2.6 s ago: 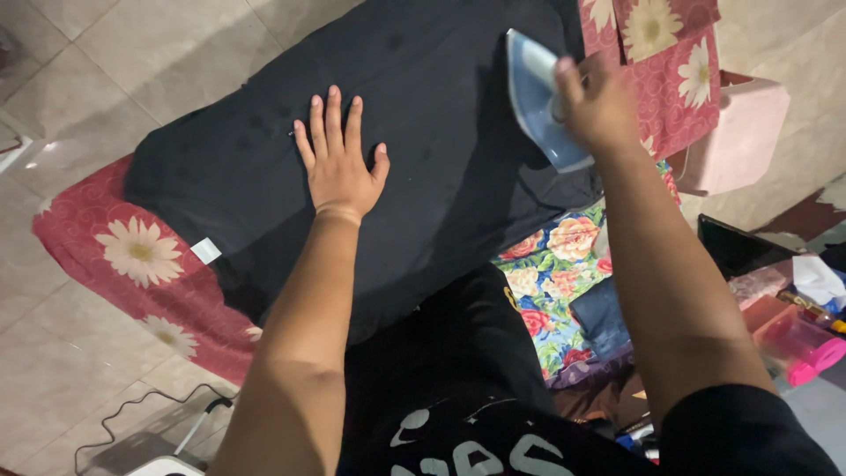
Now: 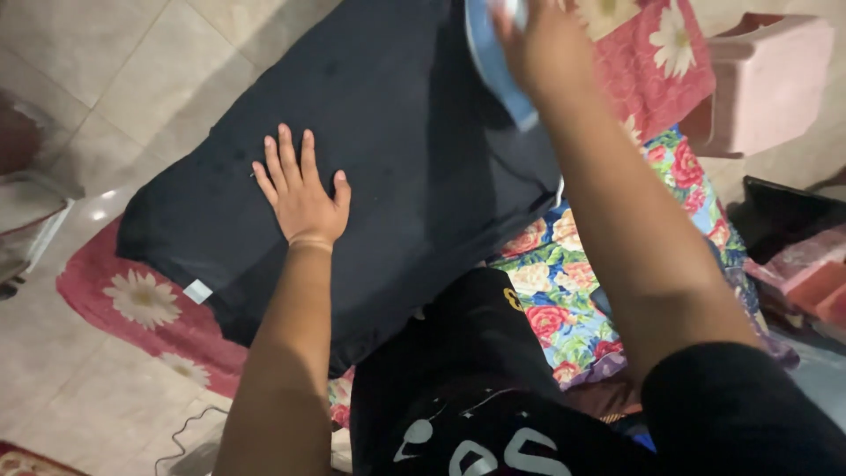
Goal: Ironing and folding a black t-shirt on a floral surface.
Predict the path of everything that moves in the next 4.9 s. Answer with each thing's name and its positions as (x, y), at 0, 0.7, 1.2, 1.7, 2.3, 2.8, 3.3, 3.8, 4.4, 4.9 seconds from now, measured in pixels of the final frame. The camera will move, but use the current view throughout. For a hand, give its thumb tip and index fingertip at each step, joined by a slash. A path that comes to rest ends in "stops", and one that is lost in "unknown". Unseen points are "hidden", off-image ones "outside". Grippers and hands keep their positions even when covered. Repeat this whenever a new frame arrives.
blue and white iron: hidden (535, 163) (566, 163) (581, 167) outside outside stops
black t-shirt: (370, 178) (370, 178) (370, 178) (370, 178) (370, 178) (370, 178) (368, 177) (350, 163) (356, 166) (349, 157)
left hand: (341, 173)/(307, 131) (341, 176)/(309, 134) (342, 178)/(310, 137) (341, 183)/(308, 142) (339, 185)/(308, 144) (243, 217)/(206, 206) (167, 209)/(142, 218) (130, 191)/(71, 189) (281, 326)/(257, 335) (292, 261)/(255, 251)

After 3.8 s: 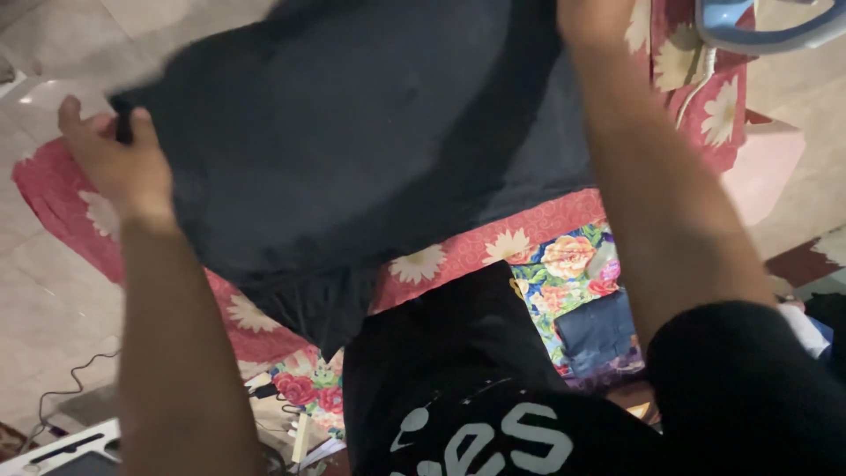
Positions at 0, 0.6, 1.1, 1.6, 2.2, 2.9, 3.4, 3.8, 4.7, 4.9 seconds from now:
blue and white iron: (767, 24) (767, 24) (767, 24) (633, 65) (329, 245) (449, 163) (477, 143) (525, 160) (563, 130) (505, 130)
left hand: (142, 120)/(74, 103) (273, 291)/(243, 297) (309, 229)/(272, 211) (263, 241)/(233, 213) (244, 244)/(229, 216) (238, 247)/(222, 219) (330, 165)/(307, 133) (340, 148)/(308, 109) stops

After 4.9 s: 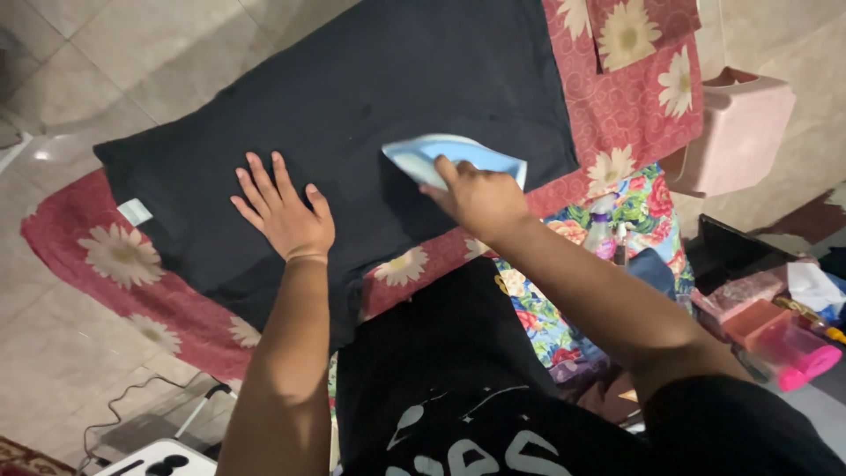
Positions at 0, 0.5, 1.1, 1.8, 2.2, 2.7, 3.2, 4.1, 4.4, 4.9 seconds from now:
blue and white iron: (456, 161) (491, 140) (517, 135) (426, 145) (409, 71) (475, 142) (431, 190) (432, 227) (537, 185) (437, 229)
left hand: (310, 188)/(273, 153) (306, 187)/(267, 154) (306, 185)/(267, 152) (374, 229)/(367, 208) (282, 194)/(241, 163) (279, 202)/(235, 170) (273, 200)/(230, 169) stops
right hand: (430, 182)/(452, 153) (488, 138)/(511, 120) (517, 136)/(541, 121) (410, 198)/(404, 161) (388, 82)/(414, 48) (459, 166)/(480, 136) (406, 242)/(406, 209) (414, 271)/(411, 247) (518, 234)/(516, 201) (419, 268)/(413, 243)

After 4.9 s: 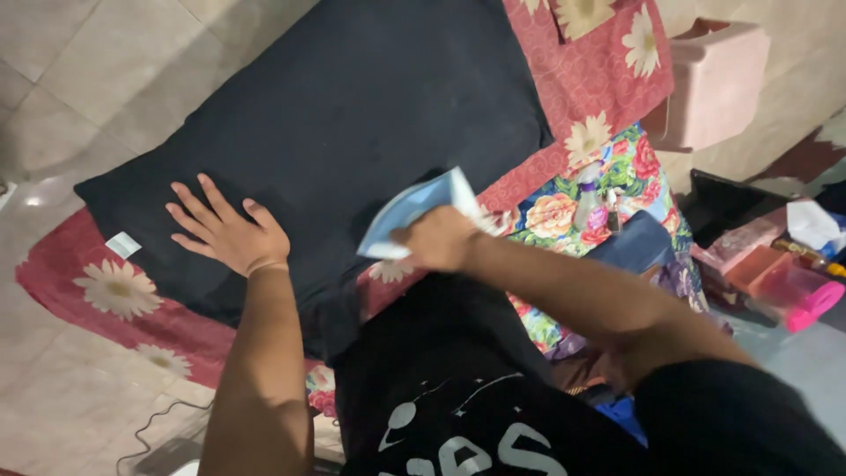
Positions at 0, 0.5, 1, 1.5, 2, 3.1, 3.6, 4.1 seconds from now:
blue and white iron: (423, 214) (517, 137) (529, 127) (496, 122) (523, 120) (490, 41) (518, 70) (450, 15)
left hand: (248, 200)/(199, 172) (244, 201)/(195, 174) (256, 195)/(208, 164) (397, 134)/(371, 80) (389, 140)/(366, 82) (382, 141)/(356, 86) stops
right hand: (407, 254)/(399, 231) (509, 142)/(537, 127) (524, 114)/(551, 122) (482, 140)/(513, 128) (517, 109)/(545, 119) (485, 20)/(519, 27) (519, 35)/(547, 48) outside

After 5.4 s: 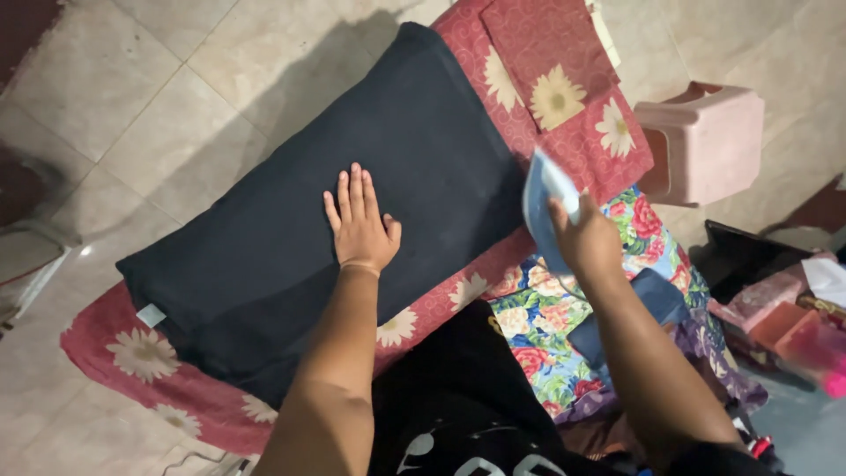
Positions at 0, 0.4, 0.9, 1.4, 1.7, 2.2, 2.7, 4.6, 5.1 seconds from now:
blue and white iron: (553, 209) (482, 147) (568, 233) (602, 48) (603, 48) (525, 52) stops
black t-shirt: (325, 235) (325, 235) (325, 235) (325, 235) (325, 235) (325, 235) (340, 232) outside (310, 262)
left hand: (385, 215)/(360, 170) (386, 216)/(359, 170) (383, 216)/(357, 171) (380, 212)/(352, 167) (379, 212)/(351, 165) (337, 306)/(310, 281) (321, 342)/(293, 351) outside (204, 336)/(185, 337)
right hand: (546, 201)/(574, 200) (475, 143)/(507, 138) (566, 220)/(591, 224) (609, 24)/(618, 21) (592, 72)/(613, 54) (511, 187)/(534, 169) (524, 177)/(548, 143) (723, 86)/(728, 83) (459, 133)/(471, 101)

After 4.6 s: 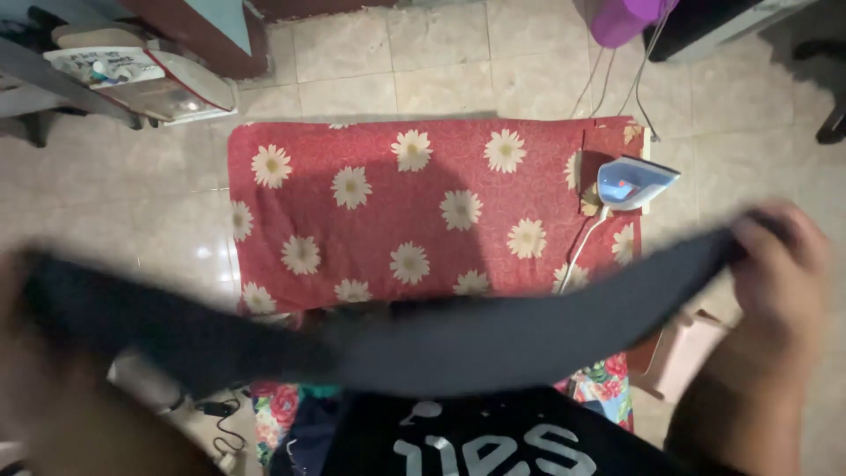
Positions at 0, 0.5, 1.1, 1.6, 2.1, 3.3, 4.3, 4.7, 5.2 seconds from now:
black t-shirt: (397, 346) (412, 205) (427, 198) (432, 163) (429, 223) (421, 158) (408, 215) (409, 196) (420, 186)
left hand: outside/(28, 273) (298, 195)/(275, 188) (334, 264)/(329, 269) (239, 166)/(251, 174) (289, 284)/(310, 290) (249, 245)/(250, 251) (287, 307)/(280, 307) (277, 275)/(263, 274) (282, 181)/(272, 184)
right hand: (745, 233)/(748, 232) (542, 208)/(563, 196) (540, 265)/(542, 269) (650, 192)/(654, 188) (623, 293)/(620, 287) (602, 273)/(610, 254) (522, 334)/(527, 337) (509, 329)/(513, 330) (544, 218)/(559, 215)

